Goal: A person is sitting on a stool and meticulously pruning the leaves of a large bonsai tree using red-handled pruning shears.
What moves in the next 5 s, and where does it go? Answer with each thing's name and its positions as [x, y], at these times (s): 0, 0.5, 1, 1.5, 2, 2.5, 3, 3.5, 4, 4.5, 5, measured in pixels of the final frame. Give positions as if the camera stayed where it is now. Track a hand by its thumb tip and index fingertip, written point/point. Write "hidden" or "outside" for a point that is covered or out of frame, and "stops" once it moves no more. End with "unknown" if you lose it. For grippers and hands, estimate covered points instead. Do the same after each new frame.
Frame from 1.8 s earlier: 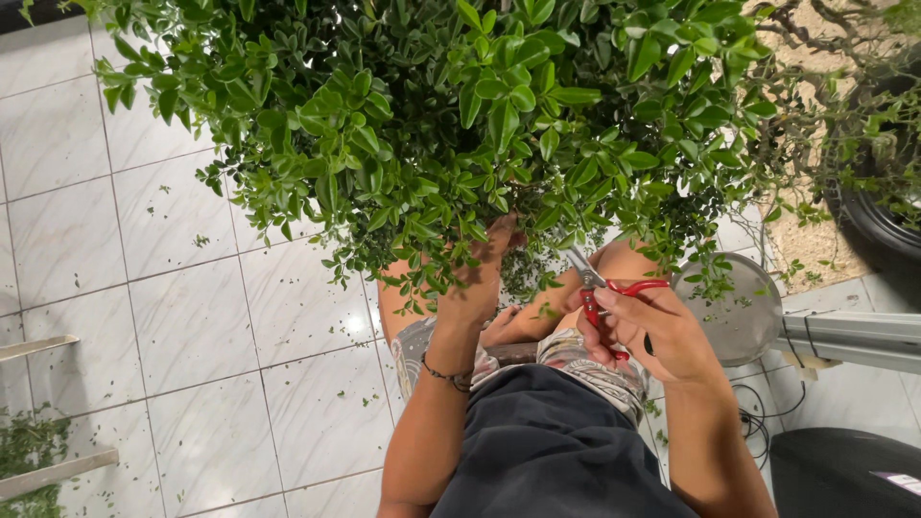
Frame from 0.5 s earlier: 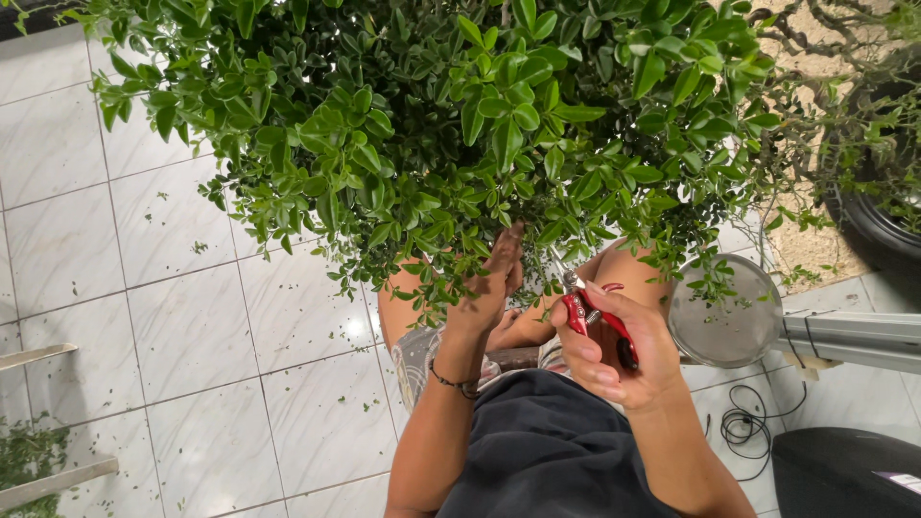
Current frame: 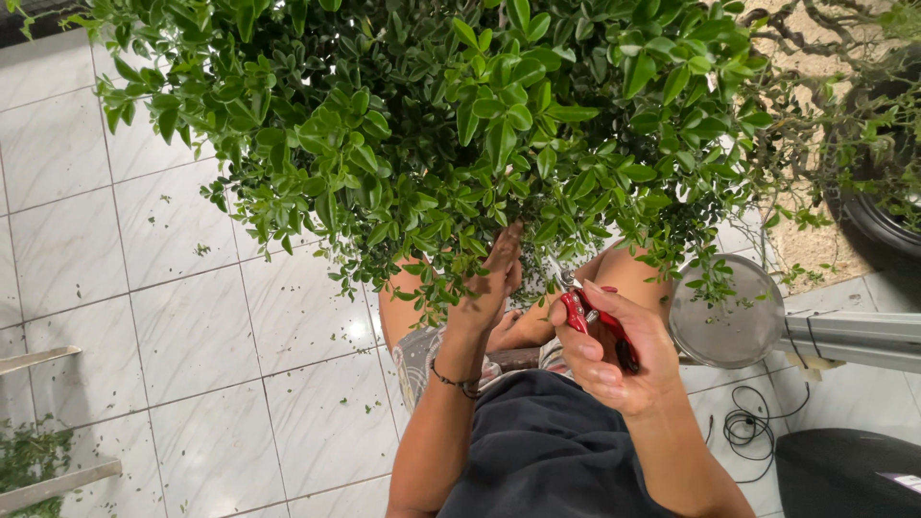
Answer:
red-handled pruning shears: [581, 301] [583, 298] [583, 297] [580, 301] [562, 292] [563, 288] [566, 284] [565, 286] [566, 287] [566, 286] [581, 293]
left hand: [517, 274]/[540, 263] [529, 282]/[533, 262] [518, 275]/[521, 246] [500, 270]/[524, 250] [534, 288]/[534, 275] [516, 250]/[535, 227] [518, 248]/[531, 229] [524, 246]/[532, 233] [532, 240]/[536, 236] [526, 256]/[517, 232] [522, 283]/[522, 247]
right hand: [595, 296]/[555, 322] [593, 292]/[556, 317] [594, 290]/[557, 309] [595, 291]/[558, 325] [563, 296]/[540, 341] [563, 286]/[544, 331] [567, 282]/[544, 326] [570, 283]/[537, 321] [575, 289]/[544, 324] [563, 284]/[544, 323] [563, 294]/[555, 342]

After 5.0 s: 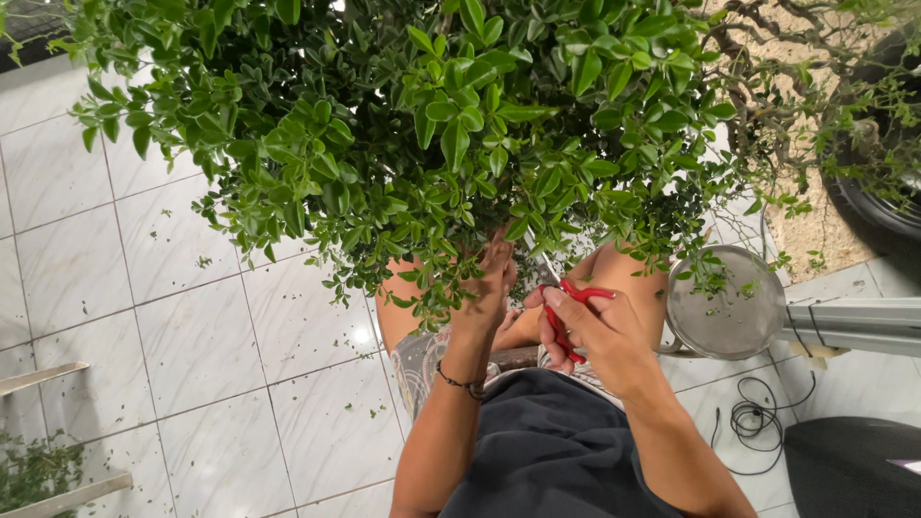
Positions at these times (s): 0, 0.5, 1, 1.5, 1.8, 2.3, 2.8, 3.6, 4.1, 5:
red-handled pruning shears: [564, 292] [553, 286] [556, 290] [548, 291] [552, 293] [606, 292] [573, 286] [562, 284] stops
left hand: [515, 284]/[513, 249] [517, 284]/[518, 251] [522, 280]/[525, 249] [524, 282]/[531, 254] [525, 283]/[534, 257] [517, 289]/[530, 266] [506, 289]/[521, 269] [488, 287]/[516, 269] [465, 272]/[505, 253] [464, 273]/[498, 267]
right hand: [546, 294]/[541, 342] [558, 275]/[545, 322] [560, 280]/[565, 328] [552, 296]/[538, 333] [546, 295]/[544, 343] [601, 308]/[610, 356] [573, 286]/[570, 327] [566, 286]/[551, 319] [566, 290]/[581, 338] [568, 297]/[551, 327]

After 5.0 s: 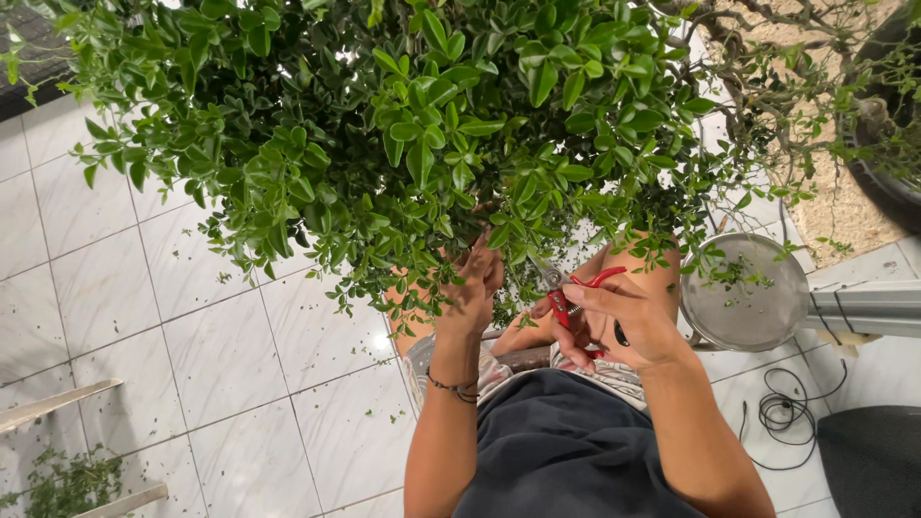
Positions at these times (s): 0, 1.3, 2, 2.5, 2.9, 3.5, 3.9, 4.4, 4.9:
red-handled pruning shears: [561, 288] [572, 280] [571, 281] [582, 286] [577, 283] [580, 281] [575, 282] [586, 284] [570, 294]
left hand: [468, 276]/[502, 268] [480, 257]/[514, 253] [489, 249]/[513, 250] [495, 247]/[516, 251] [494, 247]/[510, 250] [493, 249]/[511, 247] [489, 255]/[506, 244] [493, 252]/[516, 246] [488, 258]/[501, 248]
right hand: [569, 296]/[554, 328] [575, 295]/[575, 256] [577, 295]/[575, 258] [602, 303]/[589, 262] [586, 297]/[583, 259] [577, 291]/[580, 264] [577, 289]/[578, 259] [594, 289]/[589, 259] [568, 303]/[562, 271]

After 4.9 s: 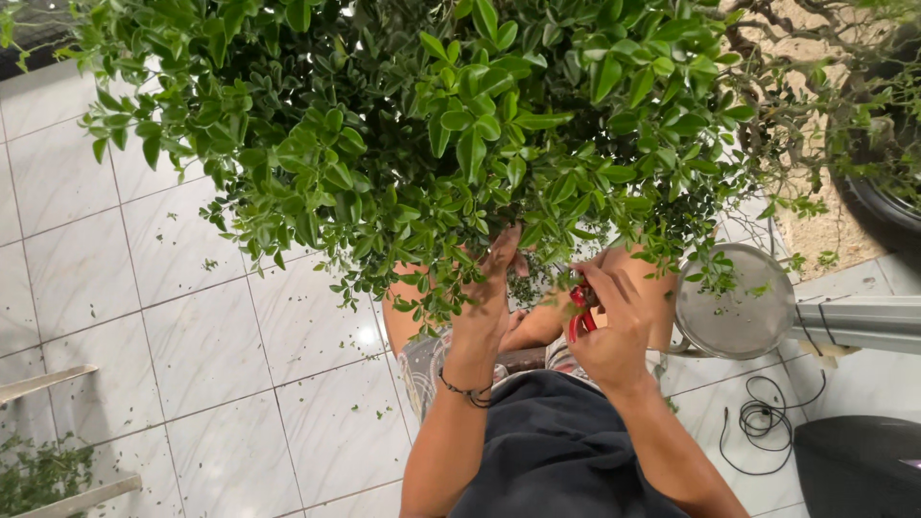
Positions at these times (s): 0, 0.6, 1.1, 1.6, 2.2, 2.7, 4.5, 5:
red-handled pruning shears: [580, 298] [579, 298] [594, 288] [601, 301] [601, 296] [597, 291] [612, 239] [638, 288]
left hand: [494, 258]/[506, 249] [484, 253]/[473, 242] [485, 248]/[455, 245] [496, 239]/[452, 249] [504, 236]/[464, 261] [514, 226]/[499, 256] [511, 249]/[530, 244] [518, 250]/[522, 239]
right hand: [577, 307]/[574, 275] [574, 297]/[578, 276] [595, 289]/[595, 274] [582, 321]/[580, 312] [589, 323]/[587, 318] [584, 311]/[581, 318] [574, 244]/[621, 224] [596, 285]/[602, 269]

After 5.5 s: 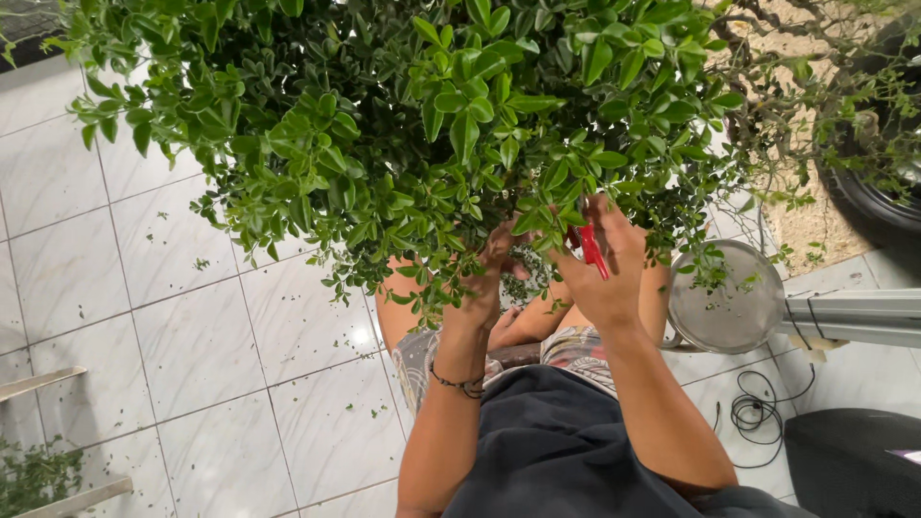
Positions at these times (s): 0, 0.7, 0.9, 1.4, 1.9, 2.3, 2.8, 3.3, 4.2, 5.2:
red-handled pruning shears: [587, 239] [614, 309] [597, 309] [586, 309] [589, 308] [585, 305] [613, 289] [623, 282] [623, 265] [599, 289]
left hand: [517, 254]/[516, 235] [522, 281]/[518, 245] [522, 278]/[518, 237] [507, 243]/[523, 233] [509, 252]/[522, 239] [511, 259]/[522, 243] [513, 262]/[521, 241] [516, 269]/[521, 244] [515, 270]/[531, 258] [500, 234]/[489, 229]
right hand: [547, 244]/[560, 216] [611, 315]/[613, 293] [588, 313]/[595, 293] [580, 307]/[590, 294] [583, 308]/[592, 295] [576, 303]/[584, 290] [626, 285]/[625, 266] [655, 290]/[639, 260] [661, 258]/[645, 250] [578, 307]/[592, 349]

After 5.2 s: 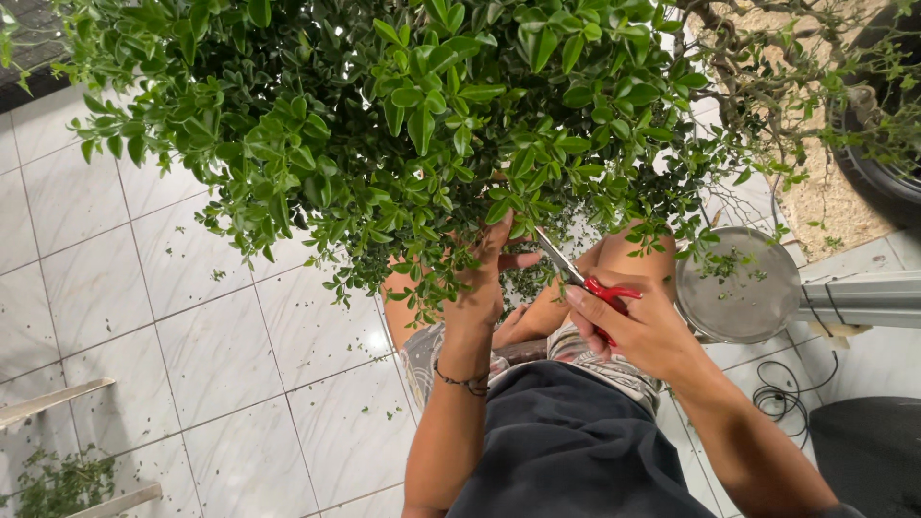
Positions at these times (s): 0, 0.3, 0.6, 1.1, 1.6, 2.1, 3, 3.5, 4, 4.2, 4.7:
red-handled pruning shears: [587, 282] [582, 289] [572, 265] [575, 261] [569, 267] [576, 265] [578, 250] [580, 243] [656, 311] [684, 328] [602, 358]
left hand: [496, 232]/[487, 228] [491, 229]/[471, 226] [489, 231]/[457, 227] [488, 230]/[439, 228] [489, 228]/[431, 232] [498, 228]/[449, 239] [478, 273]/[498, 239] [496, 232]/[510, 223] [537, 274]/[548, 248] [513, 294]/[514, 283] [354, 341]/[340, 339]
right hand: [567, 300]/[583, 341] [568, 305]/[581, 344] [559, 278]/[568, 325] [560, 276]/[575, 322] [554, 278]/[566, 324] [568, 278]/[570, 273] [577, 280]/[589, 235] [591, 267]/[611, 254] [658, 334]/[643, 294] [661, 351]/[649, 331] [604, 368]/[596, 338]

